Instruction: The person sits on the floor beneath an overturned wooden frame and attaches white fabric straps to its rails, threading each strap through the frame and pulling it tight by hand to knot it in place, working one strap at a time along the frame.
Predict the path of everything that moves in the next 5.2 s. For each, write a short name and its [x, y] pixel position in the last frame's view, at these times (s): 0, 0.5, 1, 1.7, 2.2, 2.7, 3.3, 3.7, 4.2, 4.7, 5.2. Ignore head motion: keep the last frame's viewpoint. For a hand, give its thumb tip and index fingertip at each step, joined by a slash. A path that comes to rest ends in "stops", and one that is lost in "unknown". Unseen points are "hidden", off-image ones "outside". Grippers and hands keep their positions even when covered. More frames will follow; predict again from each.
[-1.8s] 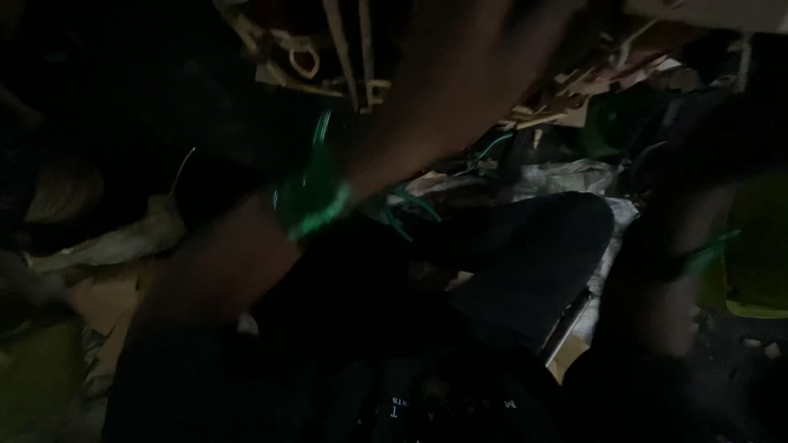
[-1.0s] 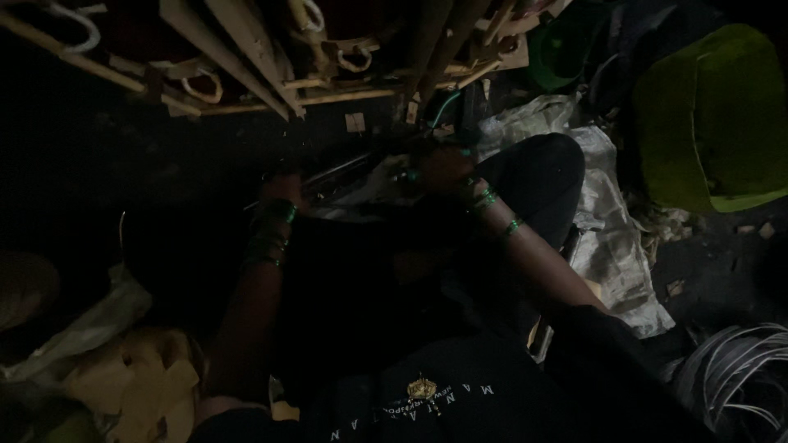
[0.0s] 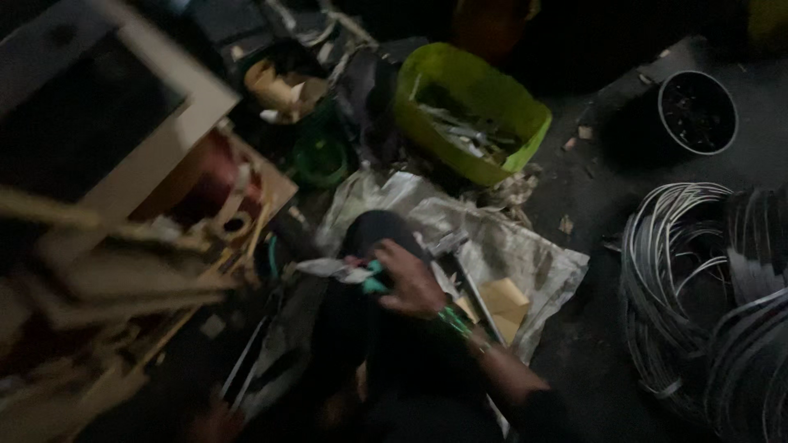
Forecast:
teal-handled cutters: [367, 276] [530, 121] [513, 94] [469, 102] [473, 104] [477, 109] [538, 136] [528, 141] [432, 359] [305, 294] hidden
teal-handled pliers: [268, 258] [268, 258] [268, 258] [268, 258] [283, 256] [295, 225] [315, 237] [452, 75] hidden hidden hidden
red-handled snips: [332, 267] [490, 122] [462, 132] [462, 132] [462, 132] [462, 132] [462, 132] [462, 132] [462, 132] hidden hidden
bunch of long metal tools: [246, 357] [376, 215] [455, 108] [455, 108] [455, 108] [455, 108] [455, 108] [455, 108] hidden hidden hidden
white fabric strap: hidden hidden hidden hidden hidden hidden hidden hidden [448, 249] [227, 440] outside
left hand: [226, 374]/[205, 370] [383, 236]/[392, 250] [407, 249]/[417, 243] [276, 273]/[235, 258] [297, 269]/[261, 247] [315, 246]/[286, 231] [310, 269]/[292, 247] [443, 118]/[428, 101] [416, 353]/[416, 294] outside outside
right hand: [381, 299]/[371, 256] [501, 156]/[515, 151] [504, 120]/[514, 103] [471, 120]/[480, 101] [482, 117]/[489, 110] [483, 103]/[495, 107] [496, 126]/[506, 134] [525, 163]/[537, 150] [448, 387]/[412, 339] [324, 304]/[304, 276] [271, 349]/[263, 335]

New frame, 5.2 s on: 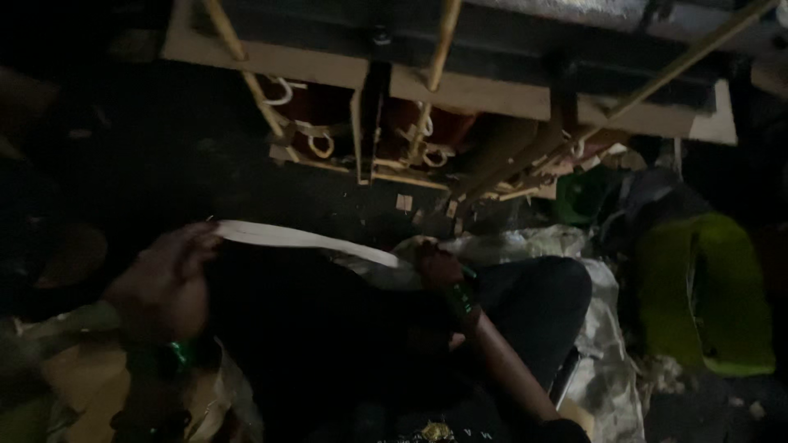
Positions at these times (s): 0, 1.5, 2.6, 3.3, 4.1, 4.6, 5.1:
white fabric strap: [308, 240] hidden hidden [379, 159] [381, 217] [382, 208] [367, 168]
left hand: [194, 239]/[197, 231] [328, 139]/[330, 139] [370, 154]/[367, 151] [378, 149]/[372, 148] [359, 133]/[352, 111] [365, 123]/[362, 105] [364, 202]/[372, 188]
right hand: [398, 262]/[399, 248] [379, 161]/[384, 154] [393, 155]/[395, 142] [380, 156]/[378, 143] [391, 152]/[391, 136] [383, 153]/[387, 132] [373, 194]/[367, 175]

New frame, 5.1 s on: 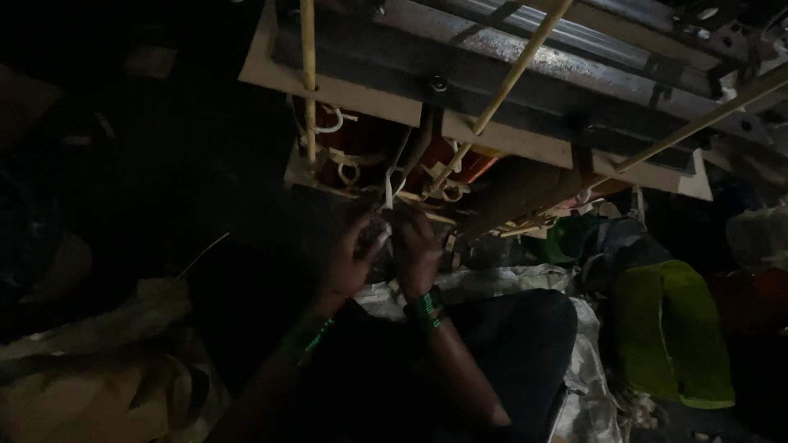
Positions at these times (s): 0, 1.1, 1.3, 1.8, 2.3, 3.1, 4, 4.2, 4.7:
white fabric strap: [389, 203] [398, 205] [395, 193] [388, 195] [386, 223] [404, 208] [414, 221] [408, 230] [408, 225]
left hand: [385, 234]/[390, 222] [403, 196]/[405, 191] [398, 195]/[395, 190] [366, 197]/[366, 209] [368, 220]/[379, 225] [391, 206]/[398, 197] [401, 227]/[407, 208] [388, 208]/[381, 197] [381, 231]/[396, 218]
right hand: [394, 228]/[392, 209] [426, 188]/[409, 181] [408, 190]/[399, 199] [447, 209]/[439, 222] [433, 234]/[421, 225] [424, 218]/[414, 205] [436, 238]/[425, 228] [461, 235]/[441, 222] [454, 274]/[433, 251]

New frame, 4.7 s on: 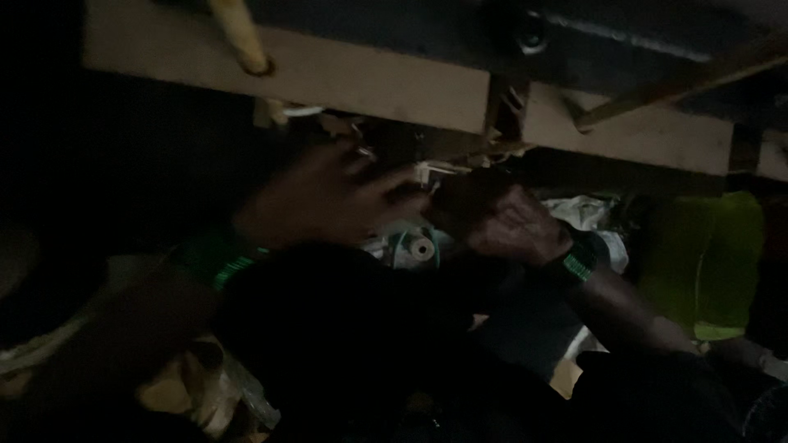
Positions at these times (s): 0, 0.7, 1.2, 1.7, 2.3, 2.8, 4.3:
teal-handled cutters: [412, 241] [444, 216] [466, 198] [454, 215] [472, 198] [445, 150] [479, 249]
white fabric strap: [425, 175] [415, 141] [408, 125] [411, 234] [417, 138] [422, 140] [513, 242]
left hand: [393, 204]/[413, 183] [435, 128]/[388, 104] [404, 148]/[392, 124] [397, 143]/[403, 109] [414, 146]/[424, 144] [408, 159]/[422, 145] [501, 249]/[504, 238]
right hand: [477, 222]/[453, 197] [410, 198]/[420, 173] [456, 200]/[462, 173] [437, 230]/[438, 207] [457, 201]/[462, 171] [430, 165]/[426, 149] [531, 249]/[525, 243]

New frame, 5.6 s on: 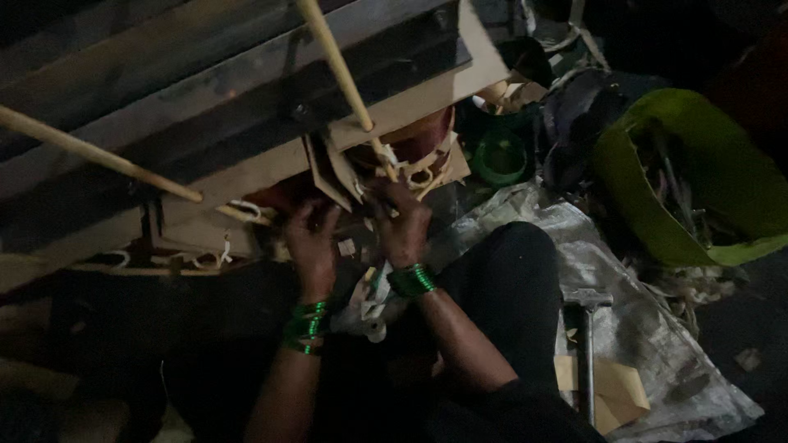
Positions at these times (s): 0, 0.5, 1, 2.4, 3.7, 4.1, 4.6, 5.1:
white fabric strap: [379, 281] [375, 265] [379, 254] [374, 206] [377, 203] [383, 205] [367, 220] [382, 238]
left hand: [335, 204]/[332, 198] [353, 207]/[349, 207] [364, 200]/[360, 190] [380, 214]/[371, 204] [376, 207]/[378, 210] [374, 214]/[374, 206] [357, 243]/[361, 227] [358, 242]/[372, 255]
right hand: [371, 196]/[373, 181] [372, 205]/[368, 197] [377, 199]/[371, 185] [392, 209]/[385, 194] [399, 204]/[390, 210] [394, 197]/[393, 197] [414, 192]/[411, 218] [417, 243]/[420, 240]

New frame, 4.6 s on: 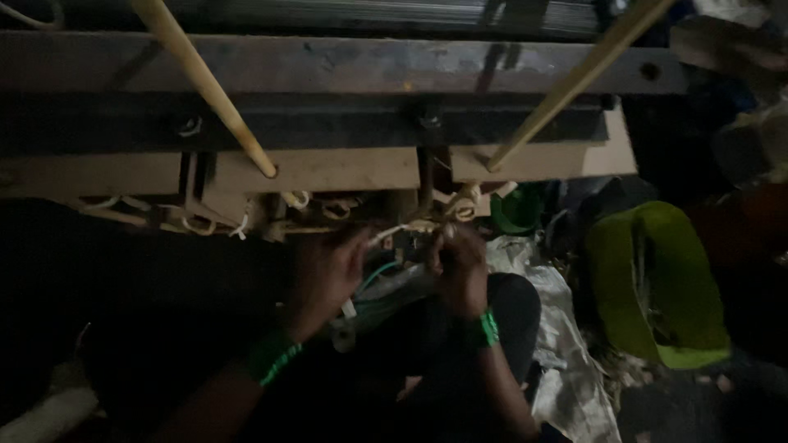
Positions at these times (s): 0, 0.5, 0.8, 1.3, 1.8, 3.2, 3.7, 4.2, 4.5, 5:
teal-handled cutters: [379, 273] hidden hidden hidden hidden hidden hidden hidden [462, 274] [448, 255]
white fabric strap: [388, 234] [395, 256] [398, 260] [404, 267] [414, 238] hidden [409, 215] [408, 212] [408, 210] [407, 220]
left hand: [364, 250]/[371, 234] [370, 253]/[378, 269] [365, 272]/[373, 272] [403, 255]/[408, 235] [399, 252]/[398, 230] [436, 245]/[407, 200] [410, 220]/[403, 203] [405, 214]/[401, 207] [403, 218]/[401, 210] [404, 224]/[408, 230]
right hand: [453, 227]/[440, 251] [430, 274]/[434, 272] [435, 287]/[421, 272] [431, 265]/[420, 252] [420, 256]/[420, 255] [399, 280]/[398, 260] [365, 294]/[353, 279] [365, 301]/[355, 289] [454, 269]/[451, 256] [430, 257]/[445, 264]

